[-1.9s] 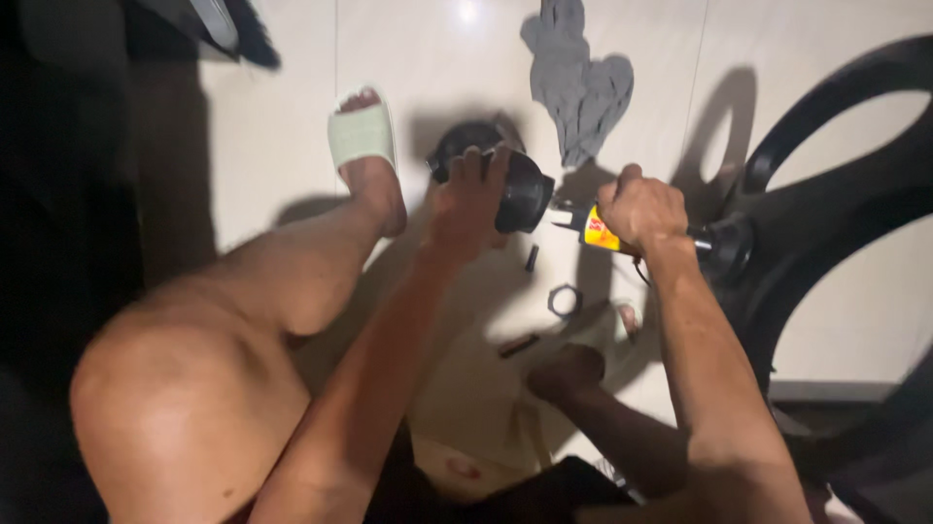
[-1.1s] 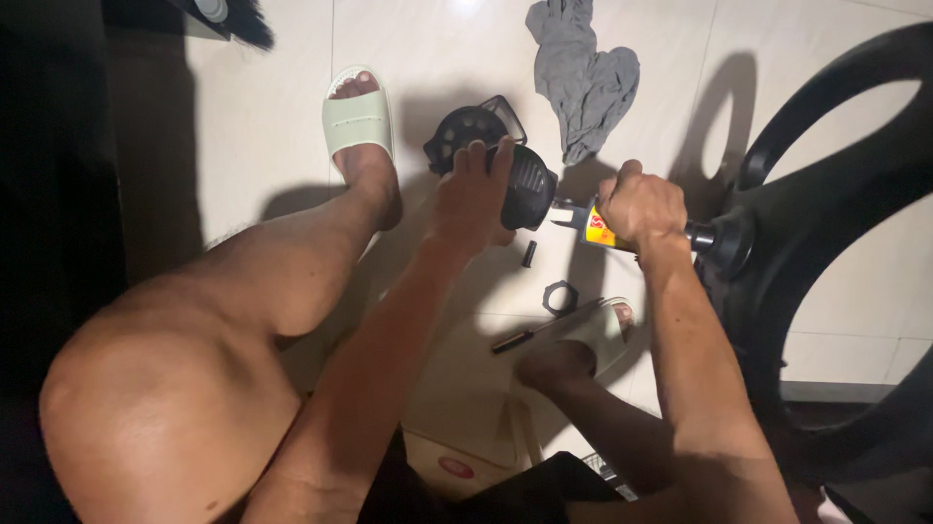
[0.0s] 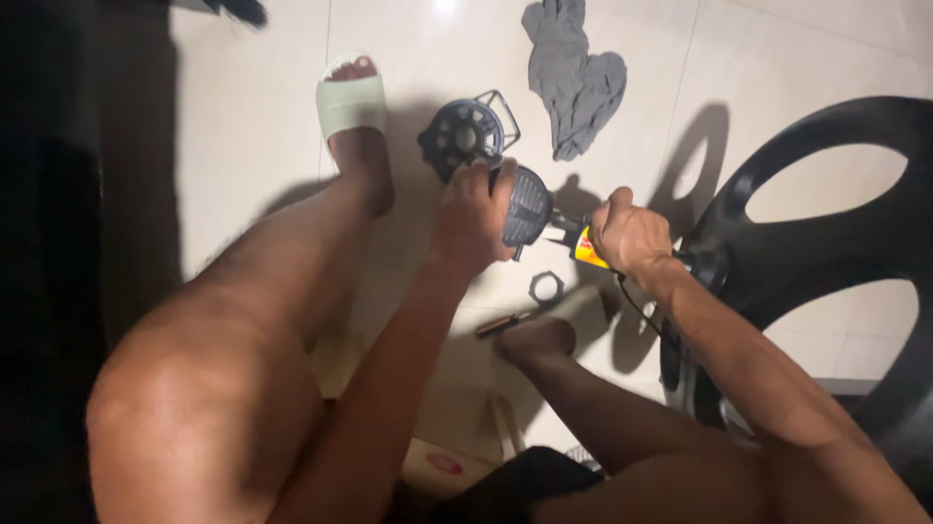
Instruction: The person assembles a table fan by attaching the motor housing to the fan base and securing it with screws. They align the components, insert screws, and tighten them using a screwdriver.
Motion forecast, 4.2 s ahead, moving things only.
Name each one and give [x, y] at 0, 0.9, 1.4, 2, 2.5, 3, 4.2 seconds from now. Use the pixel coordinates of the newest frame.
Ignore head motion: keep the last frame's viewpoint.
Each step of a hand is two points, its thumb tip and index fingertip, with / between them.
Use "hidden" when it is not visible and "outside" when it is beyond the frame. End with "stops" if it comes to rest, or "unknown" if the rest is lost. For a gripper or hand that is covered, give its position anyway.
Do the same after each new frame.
black plastic motor cover: [518, 204] [520, 202] [519, 200] [503, 213] [540, 190] stops
left hand: [509, 252]/[509, 160] [517, 250]/[509, 159] [517, 242]/[509, 154] [505, 252]/[485, 161] [529, 241]/[536, 150] stops
right hand: [603, 206]/[623, 204] [605, 209]/[625, 209] [605, 220]/[623, 220] [598, 238]/[616, 236] [632, 203]/[647, 206] [622, 206]/[640, 209] [618, 207]/[632, 211]

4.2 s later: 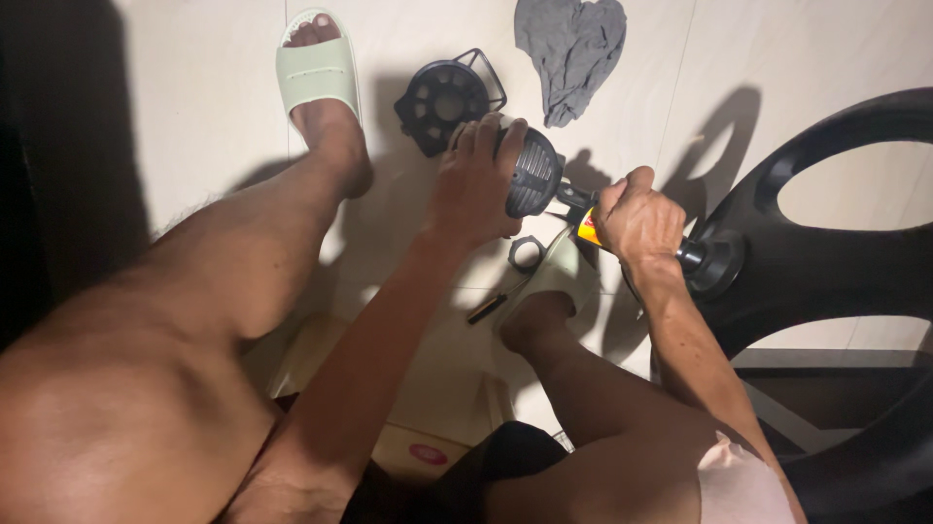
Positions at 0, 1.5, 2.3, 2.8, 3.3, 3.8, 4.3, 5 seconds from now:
black plastic motor cover: [528, 170] [521, 170] [516, 158] [518, 157] [518, 153] [520, 156] [522, 165] [525, 175]
right hand: [618, 184]/[633, 189] [616, 172]/[628, 173] [514, 189]/[519, 183] [514, 183]/[525, 180] [519, 185]/[524, 184] [521, 189]/[528, 181] [572, 232]/[597, 175] [557, 232]/[585, 204]

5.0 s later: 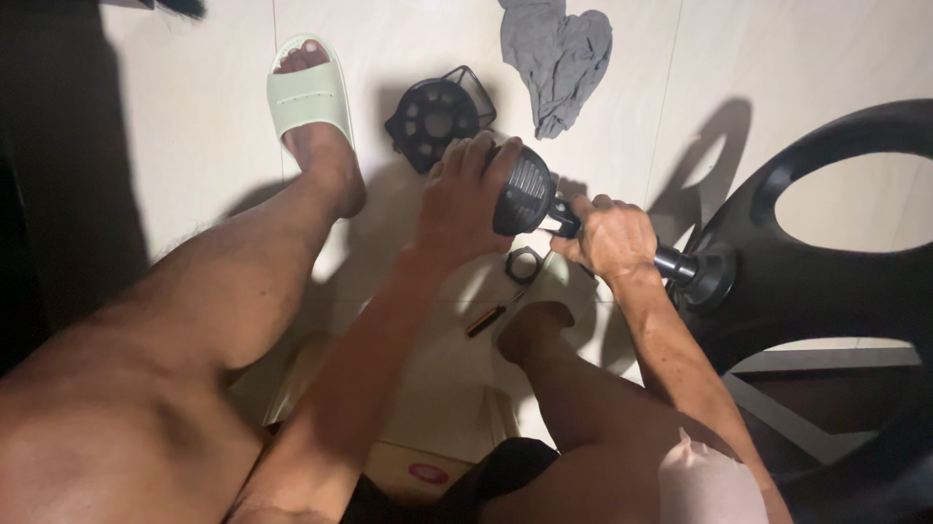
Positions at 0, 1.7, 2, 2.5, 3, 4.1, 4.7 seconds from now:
black plastic motor cover: [518, 188] hidden hidden outside outside outside [932, 309]
black fan stand with round base and motor: [697, 272] [891, 470] [764, 452] [686, 342] [646, 271] [699, 257] [739, 301]
right hand: [554, 242]/[582, 211] outside [841, 174]/outside [691, 209]/[776, 163] [758, 178]/[896, 163] [860, 353]/[851, 309] [812, 371]/[802, 339]

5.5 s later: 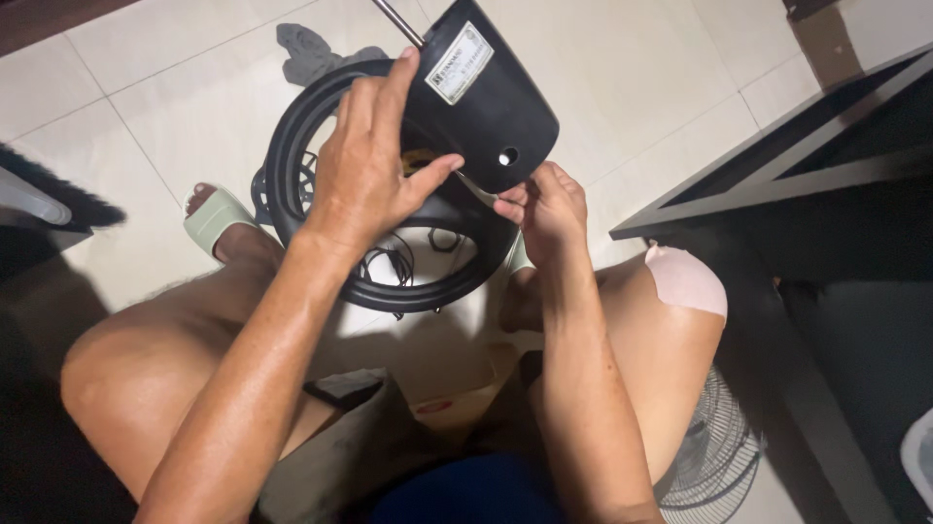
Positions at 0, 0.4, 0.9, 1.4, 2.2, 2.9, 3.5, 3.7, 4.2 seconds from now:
black plastic motor cover: [484, 102] [487, 104] [485, 104] [493, 104] [558, 143] [590, 160] [647, 177] [558, 217] [486, 197]
black fan stand with round base and motor: [408, 178] [414, 173] [417, 169] [415, 169] [409, 174] [397, 266] stops
left hand: [457, 167]/[405, 51] [454, 166]/[408, 49] [453, 164]/[403, 47] [449, 164]/[413, 49] [423, 185]/[395, 83] [423, 257]/[412, 218] [472, 285]/[441, 138] [503, 323]/[432, 136] [450, 296]/[355, 170]
right hand: [534, 162]/[518, 172] [538, 161]/[517, 160] [532, 161]/[520, 164] [568, 156]/[527, 142] [614, 177]/[573, 155] [660, 190]/[611, 168] [665, 183]/[586, 148] [603, 183]/[527, 155] [542, 173]/[465, 160]

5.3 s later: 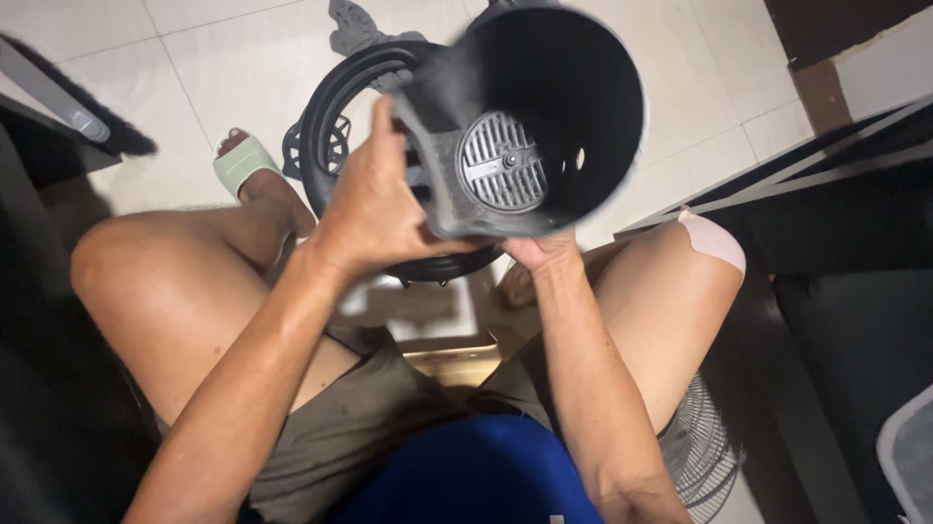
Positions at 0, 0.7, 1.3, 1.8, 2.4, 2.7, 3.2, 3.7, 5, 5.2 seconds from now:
black plastic motor cover: [522, 128] [441, 84] [413, 81] [376, 54] [461, 167] [441, 145] [332, 54] [420, 112] [363, 74] [370, 67]
left hand: [489, 237]/[424, 90] [455, 191]/[387, 67] [421, 174]/[353, 52] [397, 170]/[311, 74] [454, 225]/[346, 116] [449, 205]/[341, 104] [316, 148]/[348, 103] [406, 201]/[379, 111] [329, 129]/[350, 94] [347, 121]/[346, 85]
right hand: [540, 155]/[493, 145] [505, 167]/[480, 141] [488, 147]/[470, 125] [500, 112]/[457, 112] [545, 129]/[482, 101] [585, 156]/[516, 96] [673, 143]/[625, 63] [586, 135]/[544, 82] [481, 152]/[466, 148] [447, 175]/[450, 183]

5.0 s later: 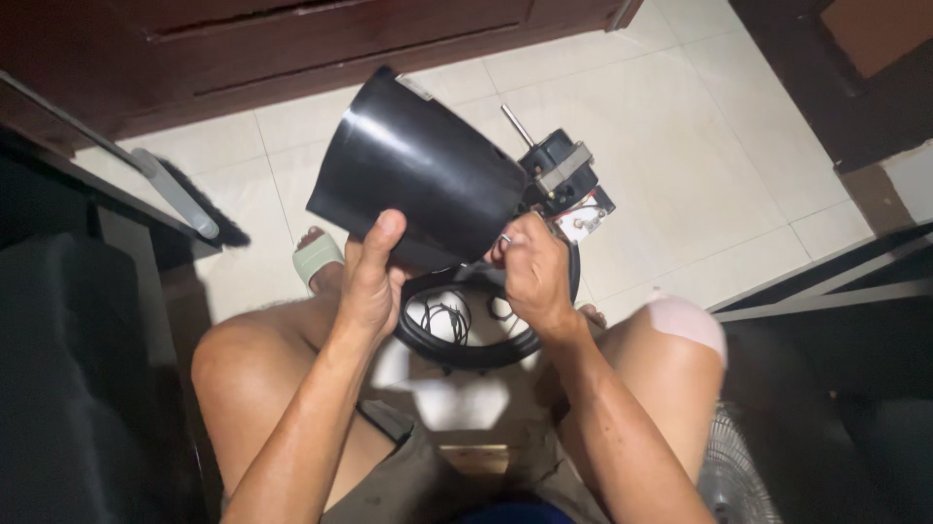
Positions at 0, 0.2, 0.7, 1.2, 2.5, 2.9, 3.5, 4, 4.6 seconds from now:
black plastic motor cover: [417, 175] [422, 170] [429, 174] [424, 167] [381, 151] [410, 147] [357, 142] [371, 139] [378, 148]
black fan stand with round base and motor: [488, 259] [488, 259] [488, 259] [488, 259] [436, 188] [449, 190] [406, 128] [415, 103] [430, 91]
left hand: [390, 216]/[407, 189] [403, 210]/[404, 182] [428, 201]/[402, 178] [439, 205]/[421, 183] [414, 195]/[392, 175] [444, 195]/[413, 171] [385, 174]/[371, 165] [415, 194]/[382, 171] [417, 196]/[353, 178]
right hand: [510, 230]/[498, 227] [485, 248]/[488, 256] [488, 302]/[499, 310] [478, 314]/[490, 313] [515, 194]/[526, 189] [510, 201]/[524, 189] [525, 163]/[532, 129] [506, 199]/[502, 174] [504, 213]/[494, 184]

